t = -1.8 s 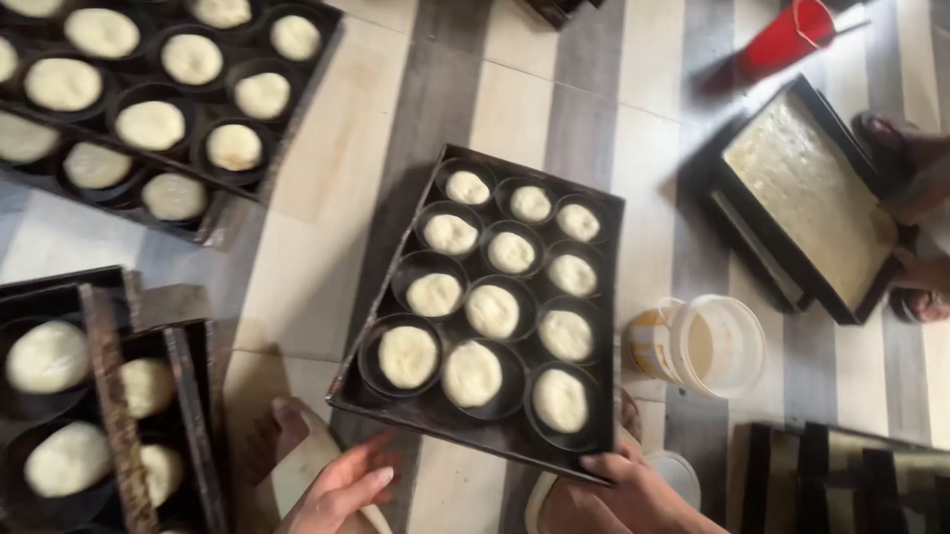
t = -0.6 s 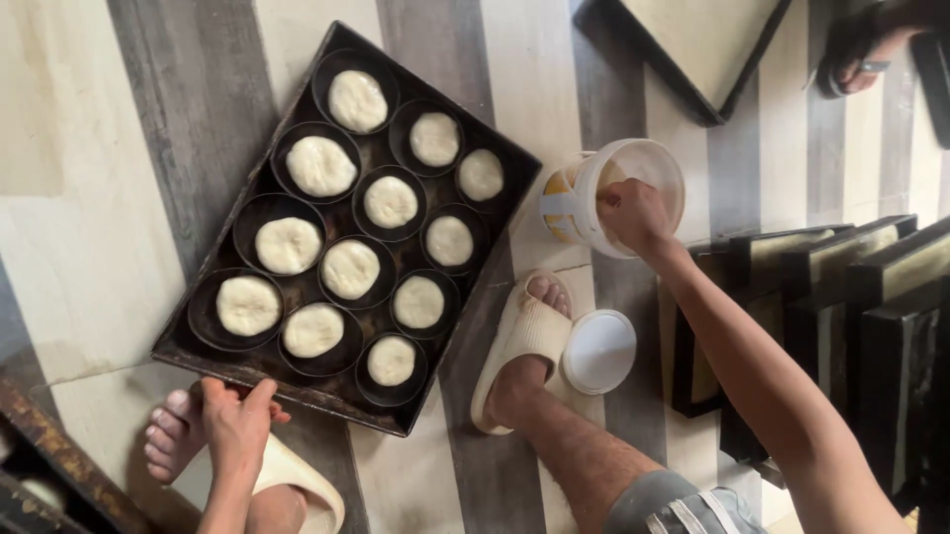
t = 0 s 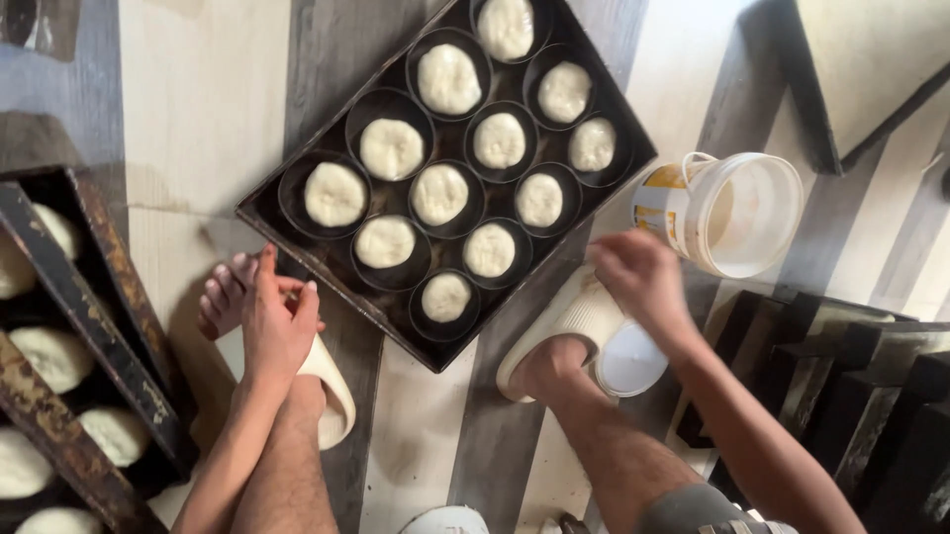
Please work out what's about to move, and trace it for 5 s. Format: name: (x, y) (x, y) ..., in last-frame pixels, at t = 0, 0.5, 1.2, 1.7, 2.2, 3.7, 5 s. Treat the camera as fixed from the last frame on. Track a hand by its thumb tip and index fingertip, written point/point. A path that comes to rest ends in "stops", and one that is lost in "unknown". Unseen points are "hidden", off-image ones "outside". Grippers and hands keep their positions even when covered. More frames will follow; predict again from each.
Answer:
left hand: (312, 288)/(268, 245) (302, 282)/(272, 245) (290, 284)/(267, 251) (285, 295)/(259, 266) (287, 296)/(265, 269) (285, 298)/(271, 275) (287, 303)/(276, 283)
right hand: (596, 252)/(597, 245) (503, 262)/(507, 258) (489, 267)/(492, 260) (445, 302)/(446, 297) (449, 298)/(451, 289) (377, 243)/(384, 236) (324, 213)/(325, 204)

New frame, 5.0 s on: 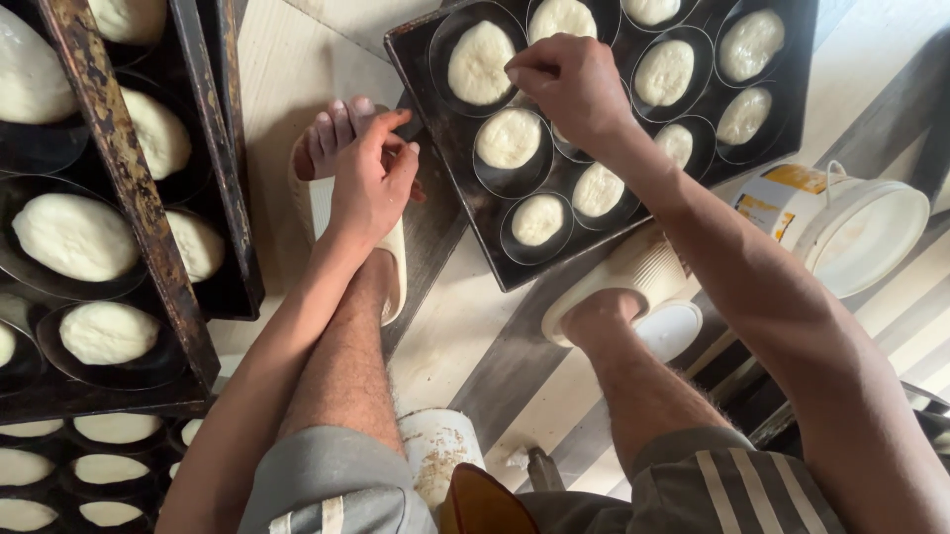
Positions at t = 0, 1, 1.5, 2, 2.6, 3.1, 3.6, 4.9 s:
left hand: (413, 146)/(408, 117) (394, 147)/(389, 116) (406, 151)/(404, 118) (448, 143)/(453, 113) (434, 130)/(436, 96) (427, 136)/(430, 105) stops
right hand: (515, 72)/(516, 62) (484, 74)/(485, 70) (724, 133)/(726, 121) (801, 299)/(809, 298) (872, 297)/(874, 289) (661, 136)/(659, 126) (629, 112)/(629, 106) outside

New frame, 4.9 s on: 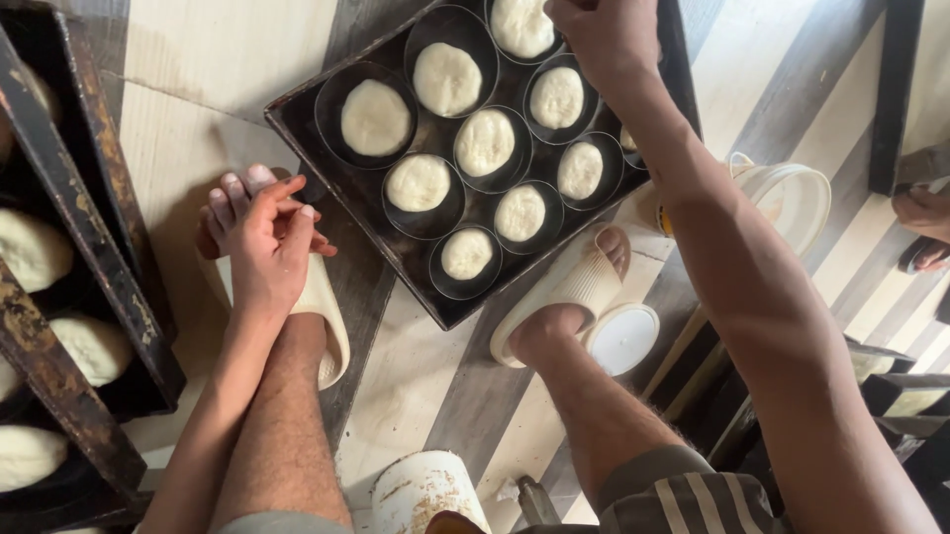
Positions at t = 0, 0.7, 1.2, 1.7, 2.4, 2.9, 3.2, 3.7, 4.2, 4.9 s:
left hand: (306, 212)/(304, 181) (304, 210)/(302, 179) (299, 211)/(299, 180) (302, 208)/(303, 178) (300, 208)/(298, 181) (298, 213)/(299, 185) (297, 216)/(296, 188) (297, 213)/(298, 185) (286, 209)/(293, 179) (246, 189)/(289, 184)
right hand: (557, 3)/(576, 15) (588, 102)/(588, 98) (591, 110)/(592, 106) (603, 190)/(606, 186) (602, 192)/(604, 188) (641, 167)/(642, 161) (662, 145)/(663, 142) (661, 149)/(661, 147) (661, 149)/(663, 148) (665, 86)/(669, 95)

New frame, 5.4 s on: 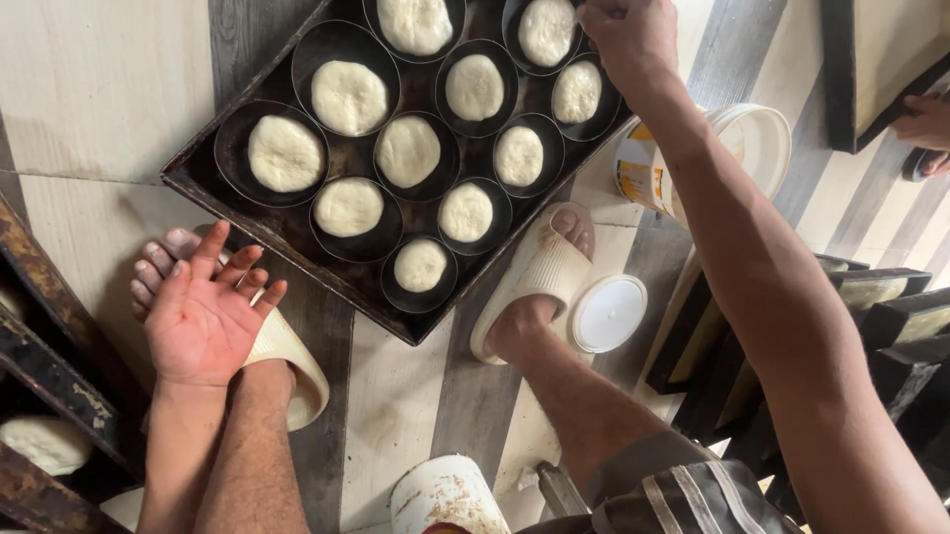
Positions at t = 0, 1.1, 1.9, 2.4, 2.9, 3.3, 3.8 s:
black baking tray with twelve flattened dough rounds in tins: (429, 117) (429, 117) (395, 152) (265, 259) hidden outside outside
left hand: (180, 265)/(220, 232) (215, 279)/(255, 259) (261, 286)/(253, 306) outside unknown
right hand: (583, 13)/(589, 30) outside (597, 68)/(597, 47) unknown

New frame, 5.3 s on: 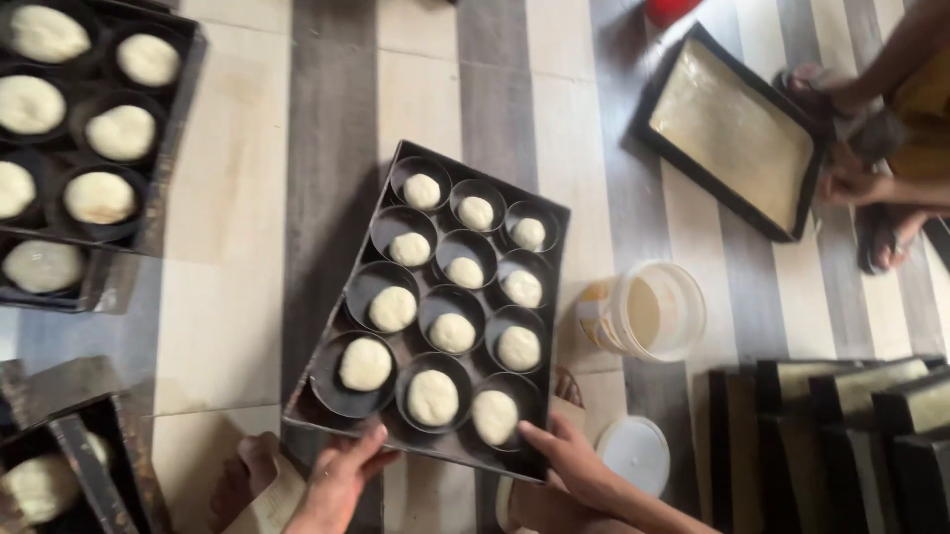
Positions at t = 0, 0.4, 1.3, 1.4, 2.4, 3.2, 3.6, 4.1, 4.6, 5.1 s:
black baking tray with twelve small dough balls in tins: (444, 301) (474, 282) stops
left hand: (380, 433)/(382, 414) (375, 420)/(375, 436) (402, 390)/(387, 396) (402, 391)/(385, 392) (396, 389)/(391, 379) (393, 389)/(389, 378) (393, 390)/(390, 380) (389, 390)/(387, 380) (386, 390)/(379, 382) (382, 384)/(362, 392)
right hand: (531, 425)/(526, 417) (521, 450)/(517, 435) (670, 296)/(670, 288) (680, 290)/(681, 284) (564, 278)/(567, 274) (567, 280)/(569, 275) (561, 304)/(561, 299) (547, 326)/(547, 319) (512, 373)/(509, 368) (508, 373)/(508, 368)

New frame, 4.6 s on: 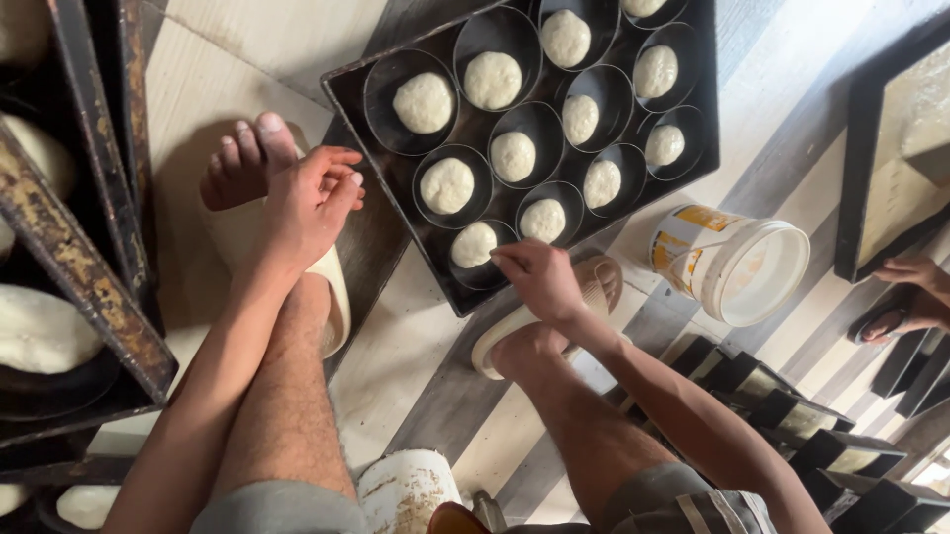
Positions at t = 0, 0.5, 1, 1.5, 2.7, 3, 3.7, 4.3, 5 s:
left hand: (354, 175)/(347, 157) (348, 161)/(314, 151) (350, 150)/(293, 148) (351, 155)/(300, 149) (349, 179)/(352, 161) (351, 176)/(354, 158) (351, 171)/(353, 153) (351, 165)/(355, 149) (349, 162)/(351, 147)
right hand: (500, 260)/(498, 251) (493, 255)/(494, 248) (497, 255)/(500, 250) (481, 210)/(481, 205) (535, 158)/(536, 155) (574, 154)/(572, 148) (610, 124)/(610, 124) (636, 140)/(632, 137) (602, 129)/(599, 130)

